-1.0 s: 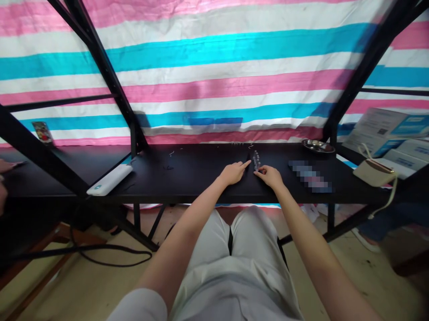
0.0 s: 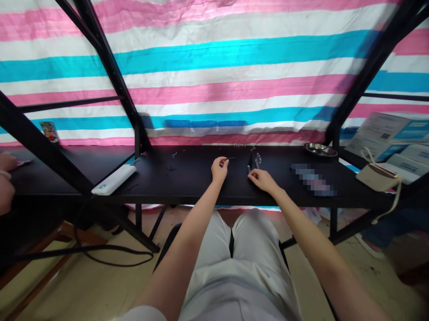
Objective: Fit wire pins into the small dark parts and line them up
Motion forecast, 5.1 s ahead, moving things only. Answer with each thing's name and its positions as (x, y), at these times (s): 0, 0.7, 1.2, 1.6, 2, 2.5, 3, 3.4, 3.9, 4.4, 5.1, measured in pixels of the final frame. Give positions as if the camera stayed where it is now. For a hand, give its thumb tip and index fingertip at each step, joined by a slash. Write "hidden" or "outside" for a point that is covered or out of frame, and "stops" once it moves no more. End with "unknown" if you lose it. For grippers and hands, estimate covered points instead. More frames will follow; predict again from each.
small dark part: (229, 159) (226, 160) (225, 159) (231, 163) (229, 166) (232, 165) (225, 162) (198, 160) (193, 163) stops
silvery wire pin: (249, 169) (234, 164) (232, 165) (234, 167) hidden hidden hidden hidden hidden hidden hidden
left hand: (227, 161)/(227, 160) (223, 162)/(223, 160) (223, 161)/(225, 155) (228, 162)/(232, 161) (228, 164)/(230, 163) (236, 167)/(233, 168) (228, 165)/(227, 165) (201, 165)/(199, 165) (196, 168)/(195, 168) (195, 169)/(194, 168) (197, 165)/(191, 163)
right hand: (249, 176)/(250, 177) (237, 170)/(237, 171) (236, 170)/(235, 172) (236, 171)/(235, 172) (235, 172)/(235, 172) (235, 171)/(236, 172) (234, 171)/(236, 175) (234, 171)/(236, 175) (234, 172)/(237, 175) (234, 172)/(237, 175) (239, 166)/(240, 171)

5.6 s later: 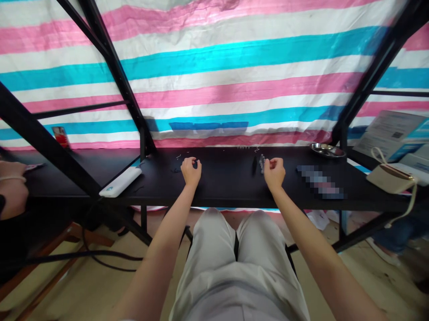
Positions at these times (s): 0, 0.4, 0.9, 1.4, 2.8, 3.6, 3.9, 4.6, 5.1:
small dark part: hidden hidden hidden (256, 163) (228, 165) (232, 170) (234, 171) (233, 170) (217, 166)
silvery wire pin: hidden (262, 166) (261, 166) (262, 165) (237, 167) (239, 171) hidden hidden hidden
left hand: (197, 162)/(196, 160) (221, 175)/(224, 171) (247, 175)/(255, 165) (252, 172)/(258, 163) (227, 166)/(227, 164) (230, 169)/(232, 169) (232, 171)/(232, 171) (235, 174)/(235, 173) (221, 167)/(220, 170)
right hand: (268, 161)/(270, 161) (263, 170)/(267, 168) (262, 169)/(265, 170) (262, 170)/(265, 170) (241, 171)/(240, 170) (240, 174)/(239, 168) (240, 174)/(239, 169) (239, 175)/(237, 171) (239, 175)/(235, 170)

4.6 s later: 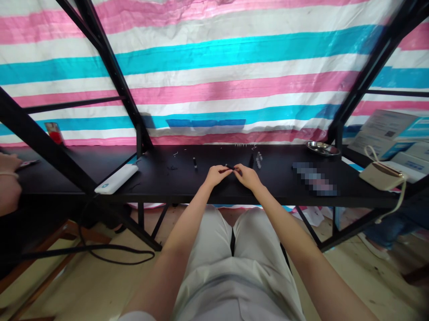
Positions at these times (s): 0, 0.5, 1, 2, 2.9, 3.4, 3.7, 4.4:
small dark part: (229, 168) (213, 163) (199, 161) stops
left hand: (231, 171)/(231, 171) (218, 164)/(216, 167) (203, 164)/(201, 166) (203, 166)/(200, 167) (238, 175)/(240, 165) (251, 171)/(254, 157) (252, 171)/(254, 160) (248, 169)/(250, 168)
right hand: (235, 172)/(234, 169) (235, 172)/(231, 168) (237, 172)/(232, 168) (238, 171)/(235, 168) (257, 168)/(261, 166) stops

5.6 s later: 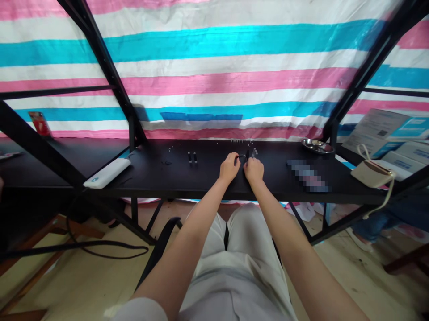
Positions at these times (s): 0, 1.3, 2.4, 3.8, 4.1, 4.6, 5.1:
small dark part: (239, 157) (236, 155) (240, 157) (238, 159) (233, 158) (201, 155) (199, 156)
left hand: (237, 160)/(239, 157) (232, 156)/(235, 153) (238, 161)/(242, 152) (238, 162)/(239, 158) (236, 158)/(234, 161) (204, 159)/(202, 161) (203, 160)/(200, 163)
right hand: (247, 164)/(248, 164) (244, 164)/(245, 164) (240, 162)/(242, 164) (241, 160)/(242, 163) (237, 163)/(237, 163) (239, 163)/(237, 163) (257, 156)/(254, 156)

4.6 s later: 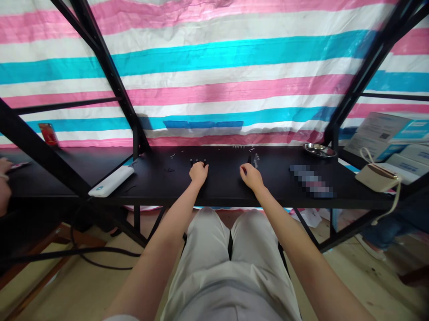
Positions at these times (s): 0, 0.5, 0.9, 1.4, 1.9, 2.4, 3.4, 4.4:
small dark part: hidden hidden hidden hidden hidden (251, 157) (235, 164) (234, 166)
silvery wire pin: hidden hidden (256, 164) (255, 164) (255, 164) (256, 164) (243, 165) (240, 167)
left hand: (207, 166)/(205, 168) (206, 167)/(203, 169) (206, 167)/(203, 169) (211, 166)/(207, 170) (225, 174)/(220, 176) (248, 167)/(251, 156) (230, 165)/(232, 164) (231, 167)/(232, 165)
right hand: (242, 169)/(239, 170) (260, 162)/(257, 162) (258, 167)/(262, 166) (254, 168)/(257, 167) (256, 168)/(256, 169) (257, 168)/(257, 169) (248, 169)/(249, 168) (246, 170)/(246, 169)

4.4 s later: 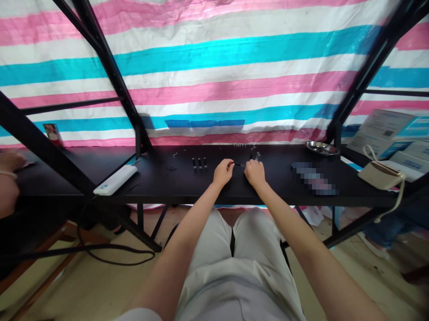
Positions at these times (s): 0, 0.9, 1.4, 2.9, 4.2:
small dark part: (235, 164) (235, 166) (215, 160) (210, 161) (210, 161)
left hand: (233, 165)/(234, 163) (237, 168)/(235, 169) (219, 162)/(218, 163) (213, 165)/(211, 166) (230, 169)/(228, 175)
right hand: (247, 168)/(247, 167) (239, 169)/(239, 169) (236, 172)/(235, 169) (241, 168)/(242, 172) (258, 162)/(258, 163)

